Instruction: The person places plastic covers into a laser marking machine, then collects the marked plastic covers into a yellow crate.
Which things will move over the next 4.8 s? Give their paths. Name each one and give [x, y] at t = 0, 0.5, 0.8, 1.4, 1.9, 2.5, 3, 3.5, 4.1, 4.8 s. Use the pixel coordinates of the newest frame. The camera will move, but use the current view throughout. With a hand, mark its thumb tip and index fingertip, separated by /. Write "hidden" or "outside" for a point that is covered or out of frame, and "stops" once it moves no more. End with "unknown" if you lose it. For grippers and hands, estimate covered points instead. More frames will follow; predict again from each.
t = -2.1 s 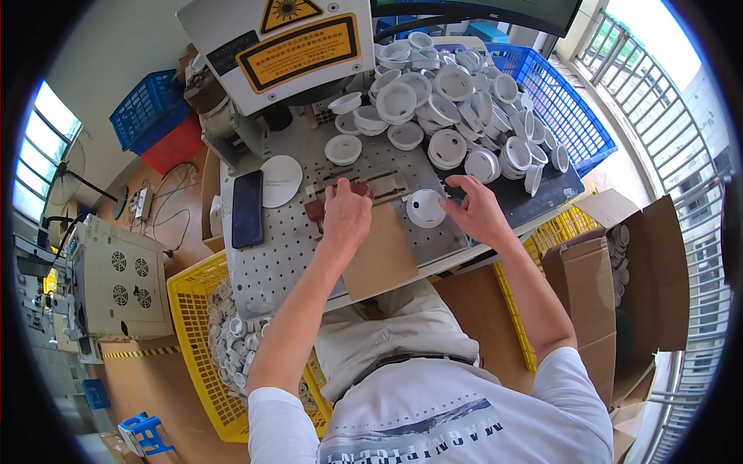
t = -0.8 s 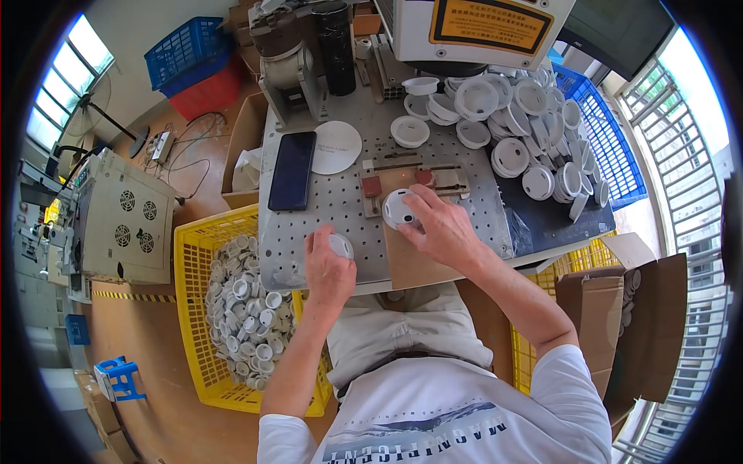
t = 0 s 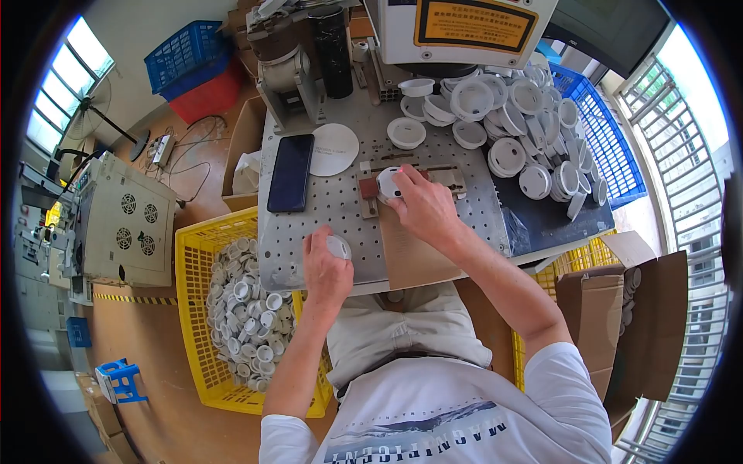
white plastic cover: [337, 248] [212, 299] hidden hidden hidden hidden hidden hidden hidden hidden
white plastic cover: [392, 184] [397, 186] [397, 186] [414, 227] [342, 247] [342, 248] [342, 250] [342, 260] hidden hidden
white plastic cover: [535, 182] [535, 182] [536, 181] [476, 212] [410, 219] [395, 196] [395, 183] [397, 186] [397, 186] [416, 220]
white plastic cover: [506, 157] [506, 157] [506, 157] [506, 157] [506, 157] [506, 157] [506, 157] [507, 156] [491, 184] [457, 230]
left hand: [340, 262]/[339, 252] [204, 301]/[199, 286] [271, 263]/[268, 244] [407, 242]/[404, 236] [345, 262]/[343, 258] [346, 262]/[343, 258] [342, 264]/[341, 254] [336, 272]/[335, 245] [210, 289]/[203, 274] [407, 238]/[402, 235]
right hand: [395, 201]/[402, 184] [499, 208]/[505, 194] [532, 189]/[558, 164] [480, 233]/[493, 191] [417, 239]/[419, 211] [398, 214]/[404, 193] [397, 205]/[405, 186] [516, 163]/[528, 157] [511, 184]/[516, 183] [465, 251]/[473, 230]

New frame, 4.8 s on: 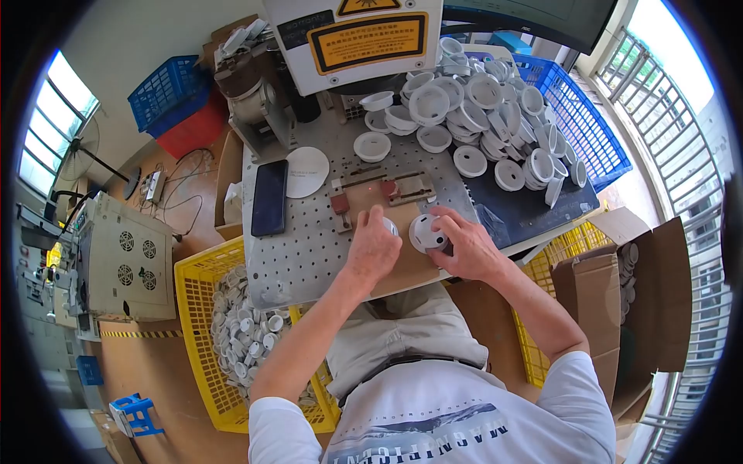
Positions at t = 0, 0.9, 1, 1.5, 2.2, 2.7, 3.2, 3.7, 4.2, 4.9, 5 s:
white plastic cover: [388, 229] [311, 265] [311, 266] [297, 290] hidden hidden hidden hidden hidden hidden hidden
white plastic cover: [427, 232] [363, 204] [361, 201] [364, 198] [364, 198] [384, 233] [319, 268] [319, 267] [316, 272] hidden hidden
white plastic cover: [470, 161] [470, 161] [470, 161] [470, 161] [453, 182] [447, 211] [387, 229] [364, 209] [361, 197] stops
white plastic cover: [510, 175] [510, 175] [510, 175] [510, 175] [510, 175] [510, 175] [510, 175] [510, 175] [510, 175] [504, 178] [485, 187]
left hand: [383, 246]/[378, 244] [317, 280]/[313, 273] [317, 279]/[313, 273] [296, 299]/[291, 288] [272, 265]/[269, 258] [387, 249]/[383, 245] [325, 280]/[323, 278] [325, 280]/[323, 278] [317, 286]/[315, 277] [278, 252]/[275, 250] [330, 221]/[326, 220]
right hand: [437, 252]/[441, 230] [363, 221]/[371, 204] [361, 217]/[369, 200] [386, 207]/[393, 188] [465, 184]/[466, 188] [450, 222]/[465, 186] [389, 243]/[389, 207] [364, 225]/[369, 205] [368, 213]/[371, 192] [503, 192]/[504, 185] [492, 195]/[493, 194]

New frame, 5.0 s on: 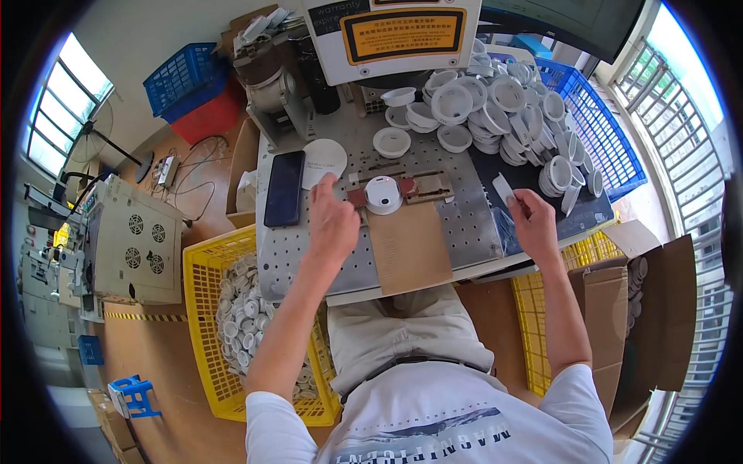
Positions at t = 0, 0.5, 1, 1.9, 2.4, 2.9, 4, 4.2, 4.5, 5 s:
white plastic cover: [382, 195] [343, 253] [314, 257] [314, 257] [314, 258] hidden hidden hidden hidden hidden
white plastic cover: [504, 190] [414, 223] [394, 222] [381, 198] [381, 192] [383, 195] [312, 258] stops
white plastic cover: [570, 200] [570, 200] [570, 200] [570, 200] [570, 200] [569, 198] [402, 227] [399, 228] [400, 237] [389, 223]
left hand: [346, 215]/[342, 214] [347, 267]/[346, 264] [318, 268]/[317, 264] [320, 268]/[318, 266] [318, 269]/[316, 265] [206, 311]/[200, 301] [317, 269]/[315, 267] stops
right hand: [511, 199]/[512, 198] [435, 209]/[433, 216] [392, 240]/[403, 216] [386, 215]/[388, 197] [387, 209]/[393, 192] [560, 191]/[579, 189] [428, 227]/[427, 206] [409, 246]/[404, 215] [402, 256]/[399, 217] [392, 242]/[387, 208]

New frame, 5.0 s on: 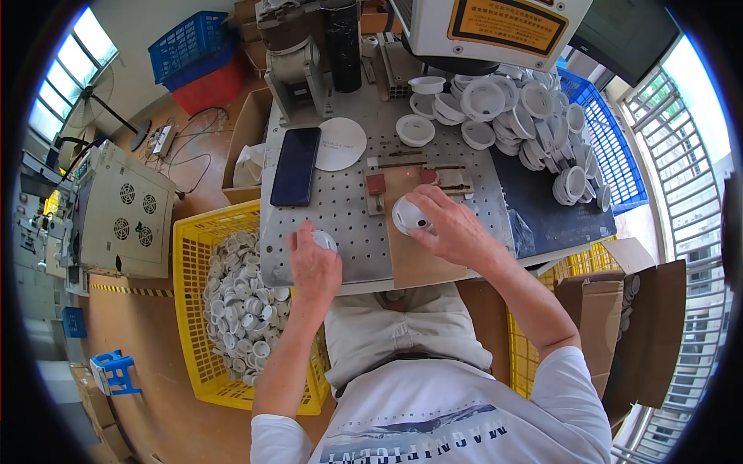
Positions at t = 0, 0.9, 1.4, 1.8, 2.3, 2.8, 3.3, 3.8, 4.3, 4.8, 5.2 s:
white plastic cover: [411, 215] [401, 181] [404, 184] [404, 184] [394, 237] [342, 244] [342, 244] [342, 244] [342, 244] [341, 250] [223, 326]
white plastic cover: [478, 133] [478, 133] [480, 133] [486, 167] [482, 221] [421, 216] [403, 192] [400, 183] stops
white plastic cover: [414, 130] [414, 130] [414, 130] [414, 130] [414, 130] [414, 130] [414, 130] [414, 130] [415, 130] [455, 173] [461, 231]
left hand: [328, 255]/[326, 252] [322, 258]/[319, 252] [208, 313]/[202, 304] [366, 218]/[363, 215] [394, 251]/[393, 248] [345, 256]/[344, 255] [343, 257]/[343, 249] [346, 257]/[345, 253] [346, 256]/[344, 254] [333, 262]/[339, 246] [216, 326]/[211, 312]
right hand: [414, 234]/[412, 199] [405, 201]/[412, 178] [483, 154]/[485, 144] [497, 171]/[496, 173] [505, 217]/[502, 209] [429, 239]/[427, 209] [405, 211]/[412, 186] [401, 204]/[411, 181] [436, 145]/[433, 129] [480, 182]/[478, 180] [459, 226]/[469, 215]

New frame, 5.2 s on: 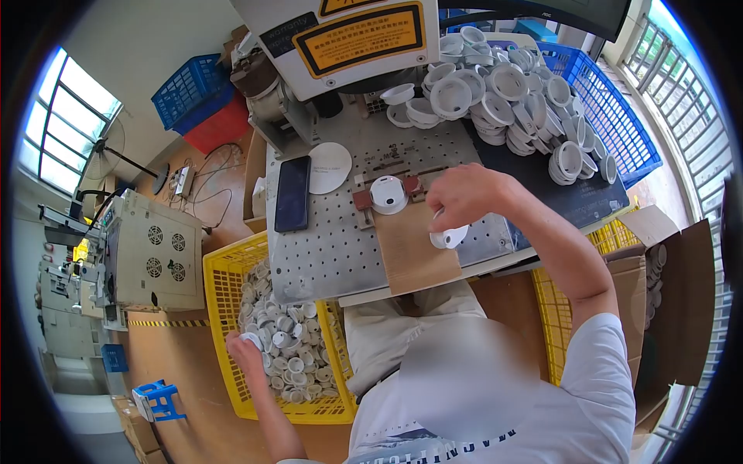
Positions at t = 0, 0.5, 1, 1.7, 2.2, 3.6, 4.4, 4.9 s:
white plastic cover: [388, 195] [388, 195] [334, 266] [303, 268] [301, 271] hidden hidden hidden
white plastic cover: [448, 231] [438, 244] [412, 233] [386, 198] [386, 192] [398, 194] [392, 238] [372, 252]
white plastic cover: [569, 159] [569, 159] [569, 159] [569, 159] [569, 159] [547, 167] [506, 158] [412, 238]
white plastic cover: hidden hidden hidden hidden hidden [538, 173] [493, 180] [494, 179]
left hand: [243, 344]/[237, 332] [368, 211]/[364, 208] [341, 276]/[340, 274] [307, 277]/[305, 275] [303, 279]/[300, 276] [408, 211]/[402, 208] [394, 255]/[391, 253] [373, 268]/[370, 266]
right hand: [436, 228]/[447, 215] [433, 267]/[435, 224] [418, 251]/[412, 219] [383, 215]/[388, 194] [383, 212]/[392, 192] [540, 189]/[549, 181] [500, 176]/[510, 172] [414, 211]/[425, 227]

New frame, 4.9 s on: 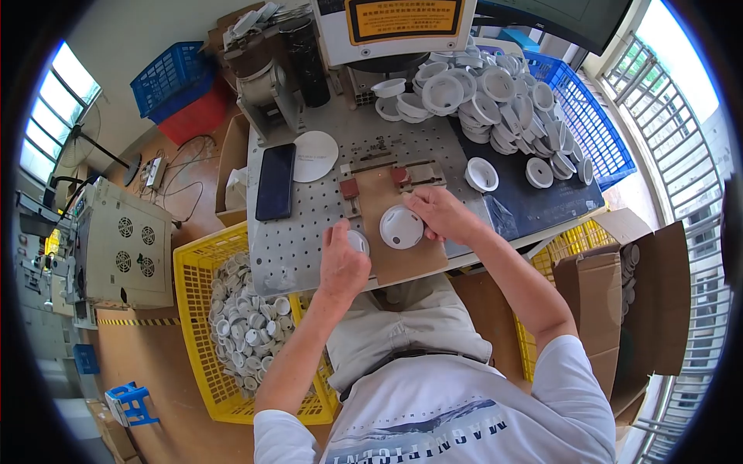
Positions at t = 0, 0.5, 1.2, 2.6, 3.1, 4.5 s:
white plastic cover: [356, 242] [222, 311] hidden hidden hidden hidden
white plastic cover: [401, 227] [380, 207] [373, 191] [378, 183] [389, 223] [315, 245]
white plastic cover: [482, 175] [482, 175] [482, 175] [464, 202] [453, 206] [373, 190]
left hand: [359, 258]/[357, 256] [221, 317]/[213, 306] [333, 275]/[332, 257] [352, 220]/[347, 220] [387, 236]/[385, 232] [322, 259]/[319, 251]
right hand: [405, 199]/[414, 216] [386, 227]/[396, 204] [381, 207]/[385, 188] [483, 191]/[480, 197] [457, 226]/[465, 191] [370, 207]/[380, 186]

